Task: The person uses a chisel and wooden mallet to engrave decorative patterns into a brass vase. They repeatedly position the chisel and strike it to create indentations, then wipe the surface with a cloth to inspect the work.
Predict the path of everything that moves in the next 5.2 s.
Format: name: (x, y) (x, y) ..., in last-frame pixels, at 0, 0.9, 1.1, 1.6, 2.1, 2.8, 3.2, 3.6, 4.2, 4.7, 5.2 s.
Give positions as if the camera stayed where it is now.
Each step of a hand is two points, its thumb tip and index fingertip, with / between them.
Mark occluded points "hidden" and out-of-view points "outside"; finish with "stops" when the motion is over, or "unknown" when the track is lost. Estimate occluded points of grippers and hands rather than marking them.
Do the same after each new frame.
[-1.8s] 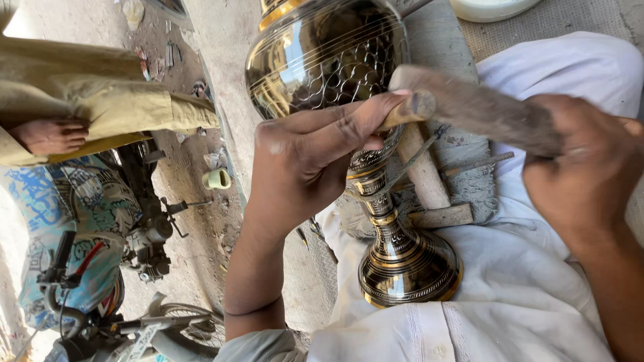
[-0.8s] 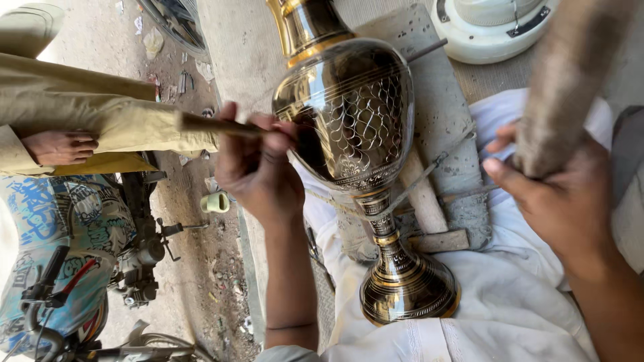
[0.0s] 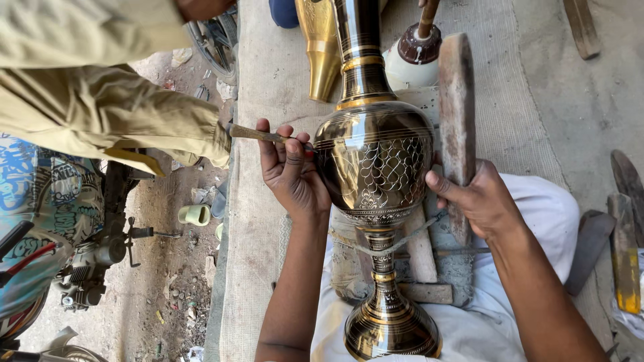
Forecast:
small chisel: (270, 138) (353, 160) (360, 157) (369, 160) (458, 154) (446, 133) (379, 148) (369, 171) (371, 171) (422, 162) (485, 185)
flat wooden mallet stick: (458, 136) (565, 115) (499, 131) (436, 40) (562, 153) outside (530, 88) (474, 101) (507, 69) (550, 103) outside
left hand: (293, 142)/(264, 120) (371, 174)/(336, 139) (379, 167)/(350, 135) (384, 165)/(359, 139) (413, 171)/(451, 160) (416, 161)/(448, 141) (382, 162)/(378, 135) (387, 167)/(366, 141) (393, 175)/(364, 150) (398, 180)/(414, 154) (419, 196)/(475, 172)
right hand: (429, 178)/(432, 177) (499, 182)/(532, 148) (535, 157)/(535, 117) (586, 77)/(511, 48) (578, 174)/(586, 150) (543, 215)/(567, 201) (591, 111)/(566, 65) (638, 61)/(535, 31) (637, 49)/(552, 15) outside/(603, 77) (603, 212)/(627, 199)

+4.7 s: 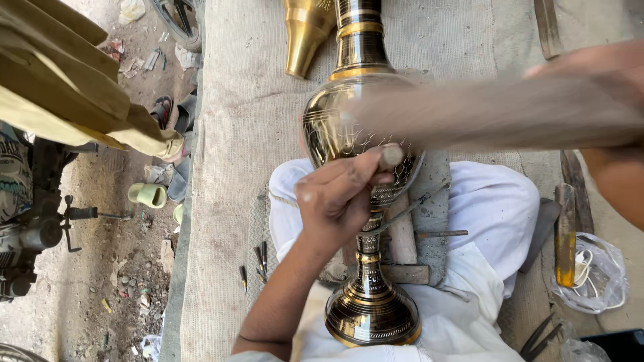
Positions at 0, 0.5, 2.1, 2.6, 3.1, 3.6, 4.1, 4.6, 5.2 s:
small chisel: (388, 160) (442, 186) (368, 187) (427, 177) (384, 167) (354, 161) (367, 185) (355, 183) (363, 183)
flat wooden mallet stick: (503, 115) (595, 219) (421, 116) (530, 180) (498, 169) (445, 150) (446, 163) (441, 147) (424, 159)
left hand: (365, 175)/(382, 153) (383, 192)/(436, 174) (360, 188)/(368, 185) (376, 190)/(416, 164) (368, 185)/(395, 163) (357, 172)/(360, 152) (368, 187)/(373, 174) (367, 187)/(358, 173) (370, 182)/(367, 171)
right hand: (588, 125)/(547, 97) (533, 212)/(553, 202) (518, 123)/(519, 108) (538, 200)/(546, 194) (544, 154)/(541, 136) (496, 176)/(483, 152) (494, 166)/(462, 135) (490, 154)/(462, 121) (495, 158)/(464, 130)

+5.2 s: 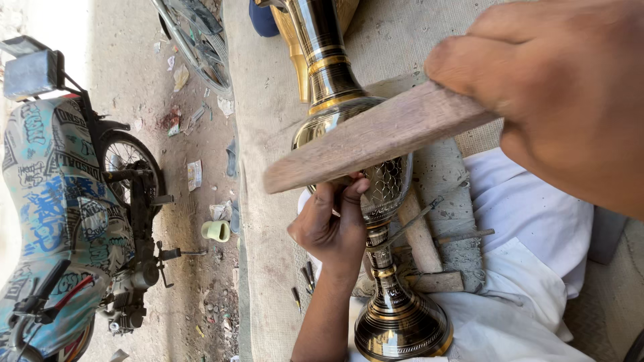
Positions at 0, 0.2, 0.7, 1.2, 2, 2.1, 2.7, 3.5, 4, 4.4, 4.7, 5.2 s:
small chisel: (342, 180) (364, 183) (420, 192) (354, 151) (339, 160) (348, 160) (415, 172) (411, 205) (419, 172) (396, 137) (396, 136) (418, 157)
flat wooden mallet stick: (397, 129) (437, 124) (589, 221) (518, 158) (373, 40) (433, 108) (478, 186) (476, 225) (521, 186) (465, 159) (477, 135) (471, 163)
left hand: (356, 177)/(339, 164) (362, 174)/(362, 151) (378, 192)/(420, 181) (364, 168)/(372, 138) (354, 165)/(340, 143) (353, 161)/(355, 145) (376, 180)/(410, 170) (372, 189)/(406, 198) (382, 179)/(410, 173) (380, 164)/(404, 128) (381, 159)/(398, 122) (384, 160)/(420, 156)
right hand: (507, 102)/(441, 70) (528, 125)/(490, 93) (519, 209)/(537, 201) (490, 193)/(507, 173) (498, 89)/(463, 56) (515, 101)/(479, 58) (496, 201)/(501, 181) (483, 204)/(495, 200) (484, 195)/(501, 204) (491, 193)/(494, 164) (492, 167)/(501, 135) (471, 199)/(480, 185)

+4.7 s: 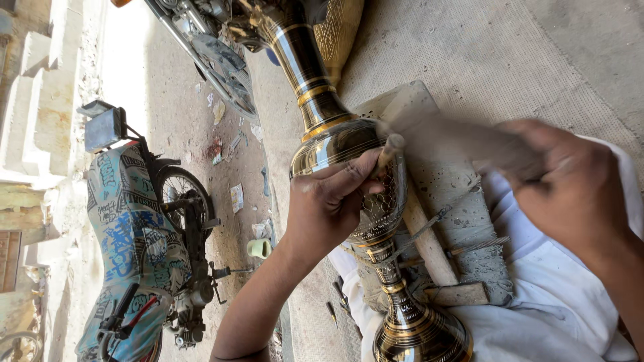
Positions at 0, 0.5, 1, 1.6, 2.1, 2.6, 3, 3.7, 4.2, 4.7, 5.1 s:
small chisel: (385, 160) (414, 175) (413, 181) (377, 162) (370, 146) (404, 148) (395, 144) (376, 182) (398, 188) (361, 190) (329, 227)
flat wooden mallet stick: (478, 144) (484, 168) (556, 170) (473, 152) (483, 94) (512, 122) (498, 142) (488, 157) (554, 153) (459, 139) (399, 168)
left hand: (376, 182)/(383, 148) (383, 180)/(415, 174) (369, 184)/(408, 177) (364, 179)/(375, 148) (360, 171)/(367, 136) (363, 175)/(398, 145) (356, 179)/(381, 139) (369, 203)/(370, 164) (370, 210)/(399, 173) (353, 208)/(348, 180) (342, 218)/(310, 212)
right hand: (499, 174)/(502, 142) (489, 205)/(497, 191) (505, 193)/(524, 178) (503, 179)/(502, 145) (500, 142)/(505, 107) (506, 172)/(518, 143) (527, 187)/(536, 159) (484, 205)/(506, 165) (504, 193)/(524, 185) (548, 158)/(504, 115) (498, 136)/(422, 101)

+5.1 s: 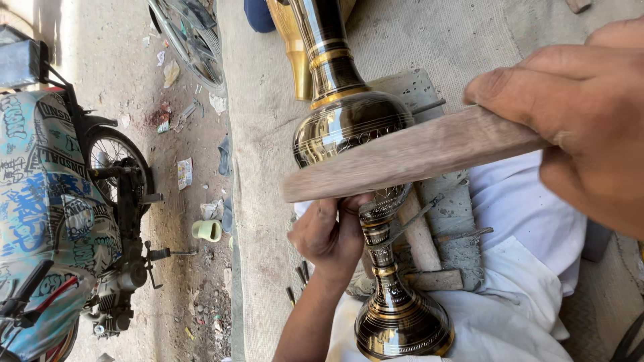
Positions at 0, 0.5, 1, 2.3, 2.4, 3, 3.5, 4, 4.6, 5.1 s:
small chisel: (340, 202) (371, 163) (382, 162) (366, 170) (363, 170) (350, 182) (396, 158) (447, 186) (249, 117) (286, 95)
flat wooden mallet stick: (428, 149) (451, 120) (528, 78) (462, 173) (464, 161) (442, 106) (564, 99) (592, 221) (515, 141) (428, 105)
left hand: (348, 195)/(331, 183) (362, 176)/(369, 153) (361, 185)/(377, 150) (368, 178)/(361, 152) (366, 179)/(360, 155) (364, 179)/(340, 166) (376, 178)/(393, 149) (389, 190)/(444, 181) (270, 119)/(246, 99) (286, 88)/(282, 75)
right hand: (527, 130)/(468, 87) (541, 141)/(505, 103) (525, 129)/(513, 94) (499, 207)/(501, 174) (515, 179)/(506, 151) (515, 123)/(531, 89) (524, 133)/(548, 106) (519, 215)/(542, 210) (475, 195)/(487, 169) (406, 183)/(431, 158)

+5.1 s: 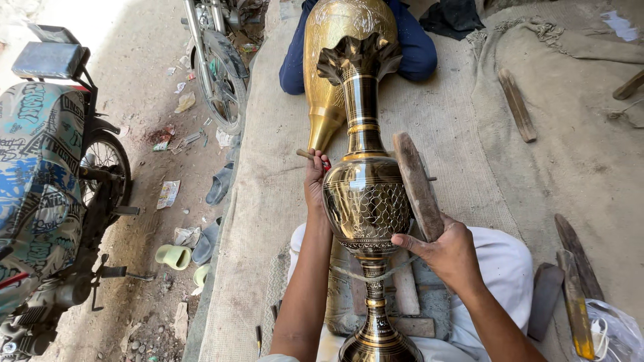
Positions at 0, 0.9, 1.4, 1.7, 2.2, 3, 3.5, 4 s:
small chisel: (313, 158) (301, 150) (394, 156) (394, 158) (416, 159) (419, 172) (452, 171) (446, 172)
flat wooden mallet stick: (420, 191) (438, 204) (451, 197) (481, 165) (509, 112) (512, 140) (459, 209) (483, 189)
black and gold engraved brass vase: (368, 201) (371, 201) (384, 201) stops
left hand: (315, 153)/(313, 144) (309, 150)/(299, 136) (401, 177)/(395, 143) (389, 180)/(396, 145) (404, 180)/(419, 149) (399, 191)/(422, 163) (432, 191)/(460, 158) (428, 183)/(458, 159)
right hand: (397, 242)/(416, 229) (412, 236)/(421, 224) (459, 219)/(470, 195) (481, 174)/(477, 153) (504, 168)/(499, 149) (510, 196)/(507, 176) (477, 234)/(471, 210) (500, 220)/(501, 197)

